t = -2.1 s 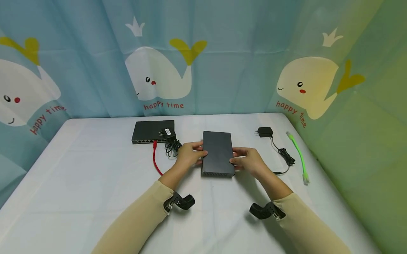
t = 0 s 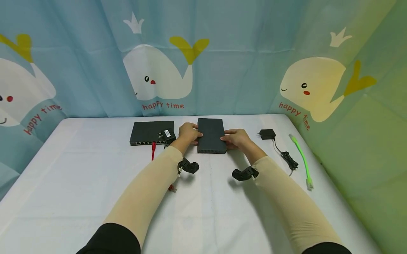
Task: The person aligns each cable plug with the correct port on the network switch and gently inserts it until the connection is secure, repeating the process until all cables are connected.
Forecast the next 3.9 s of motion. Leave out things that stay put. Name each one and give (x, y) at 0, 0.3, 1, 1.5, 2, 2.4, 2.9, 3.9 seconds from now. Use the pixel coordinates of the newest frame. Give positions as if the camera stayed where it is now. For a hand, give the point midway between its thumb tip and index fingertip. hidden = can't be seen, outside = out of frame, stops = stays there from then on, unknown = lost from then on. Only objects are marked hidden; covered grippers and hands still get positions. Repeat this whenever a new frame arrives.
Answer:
black network switch with red cable and adapter attached: (152, 133) (152, 133) (152, 133) (152, 132) (149, 132) (143, 133) (133, 133) (128, 132)
left hand: (208, 131) (199, 117) (139, 128) (143, 131) (140, 130) (133, 130) (123, 130) (117, 130)

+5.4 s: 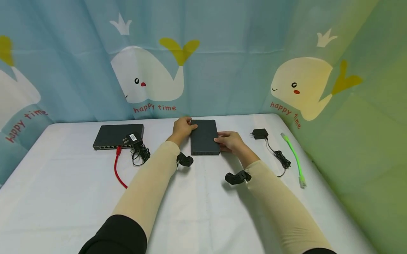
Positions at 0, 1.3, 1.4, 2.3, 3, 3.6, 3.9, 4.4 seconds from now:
left hand: (202, 121) (201, 122) (200, 123) (191, 127) (191, 126) (195, 120) (198, 123) (193, 126)
right hand: (223, 136) (225, 146) (225, 146) (226, 140) (223, 145) stops

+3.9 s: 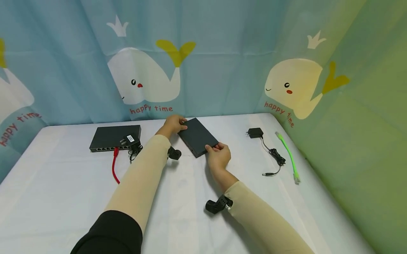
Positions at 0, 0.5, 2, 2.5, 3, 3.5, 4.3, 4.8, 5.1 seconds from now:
left hand: (195, 123) (190, 126) (184, 136) (184, 133) (183, 133) stops
right hand: (220, 144) (220, 142) (220, 133) (220, 132) (219, 134) (218, 138) (218, 138) (240, 146) (259, 161)

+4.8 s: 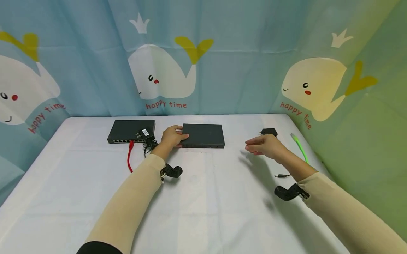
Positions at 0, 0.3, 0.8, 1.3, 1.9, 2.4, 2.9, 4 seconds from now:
plain black power adapter with cord: (269, 132) (269, 132) (269, 132) (269, 133) (269, 133) (270, 134) (271, 136) (268, 141)
right hand: (254, 145) (273, 162) (289, 178) (290, 180) (281, 174) (265, 167) (254, 164) (233, 155)

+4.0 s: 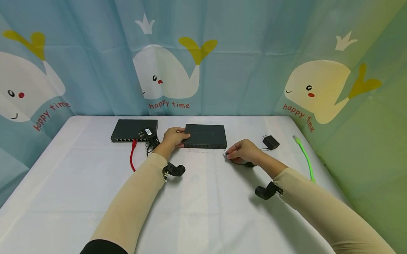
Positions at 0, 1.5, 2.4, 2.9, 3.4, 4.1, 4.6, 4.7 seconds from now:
right hand: (235, 156) (227, 151) (230, 149) stops

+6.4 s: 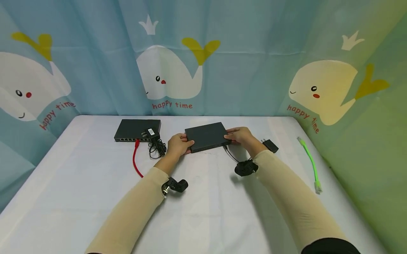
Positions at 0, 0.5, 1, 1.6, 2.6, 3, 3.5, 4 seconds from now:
left hand: (197, 137) (200, 126) (205, 129) (204, 129) (205, 138) (206, 138) (205, 138) (214, 128)
right hand: (233, 133) (233, 133) (234, 134) (236, 136) (236, 127) (230, 141) (226, 146) (227, 146)

